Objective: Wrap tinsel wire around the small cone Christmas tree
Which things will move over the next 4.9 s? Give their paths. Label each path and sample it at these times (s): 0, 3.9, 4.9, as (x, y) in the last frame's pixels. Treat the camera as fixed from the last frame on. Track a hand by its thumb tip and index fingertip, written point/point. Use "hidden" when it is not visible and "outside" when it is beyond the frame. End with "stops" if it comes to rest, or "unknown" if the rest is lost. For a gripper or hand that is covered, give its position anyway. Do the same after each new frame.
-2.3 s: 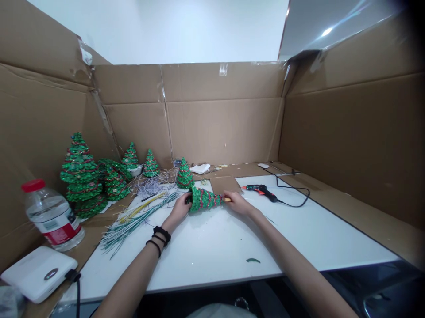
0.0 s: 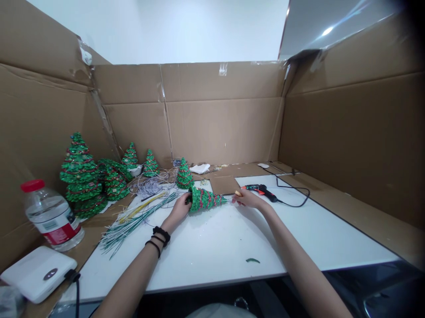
wooden-handled awl: (237, 193) (232, 198) (230, 198)
left hand: (191, 202)/(195, 194) (191, 202)/(192, 196) (186, 199)/(185, 204)

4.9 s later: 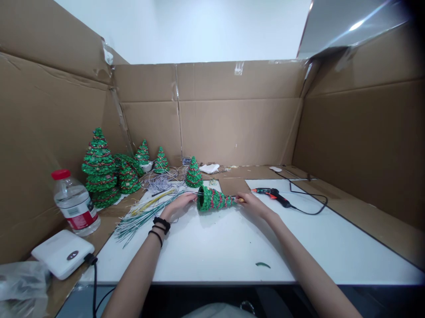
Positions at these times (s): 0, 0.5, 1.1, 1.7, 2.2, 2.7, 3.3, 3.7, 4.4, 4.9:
wooden-handled awl: (240, 200) (240, 200) (237, 200) (243, 192) (248, 198) (242, 199) (244, 199) (238, 200) (240, 197) (243, 192)
left hand: (195, 197)/(194, 202) (194, 193)/(192, 201) (196, 196)/(196, 202) (193, 199)/(196, 206) (193, 200)/(194, 206) (198, 199)/(196, 203) (197, 198)/(198, 202) (198, 199)/(197, 202) (198, 200)/(199, 199) (199, 201)/(204, 200)
right hand: (237, 200)/(237, 203) (238, 200)/(237, 203) (235, 200)/(235, 204) (242, 183)/(240, 189) (245, 197)/(243, 200) (245, 202)/(239, 204) (244, 202)/(240, 204) (239, 202)/(235, 204) (240, 200)/(239, 204) (240, 195)/(240, 201)

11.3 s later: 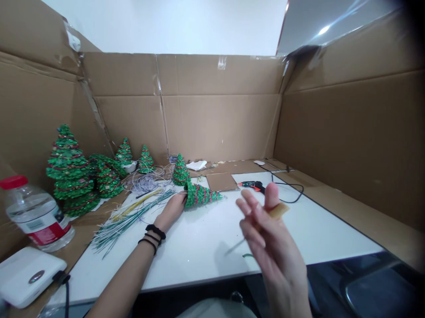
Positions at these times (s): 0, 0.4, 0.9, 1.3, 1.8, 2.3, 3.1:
wooden-handled awl: (269, 219) (229, 189) (224, 195) (221, 195) hidden hidden (270, 201)
black and orange hot glue gun: (256, 185) (256, 185) (256, 185) (256, 185) (256, 185) (250, 179) (232, 179)
right hand: (254, 204)/(262, 185) (226, 185)/(226, 190) (226, 197)/(222, 198) (223, 196)/(220, 198) (255, 188)/(263, 188) (250, 183)/(255, 182) (236, 182)/(235, 177)

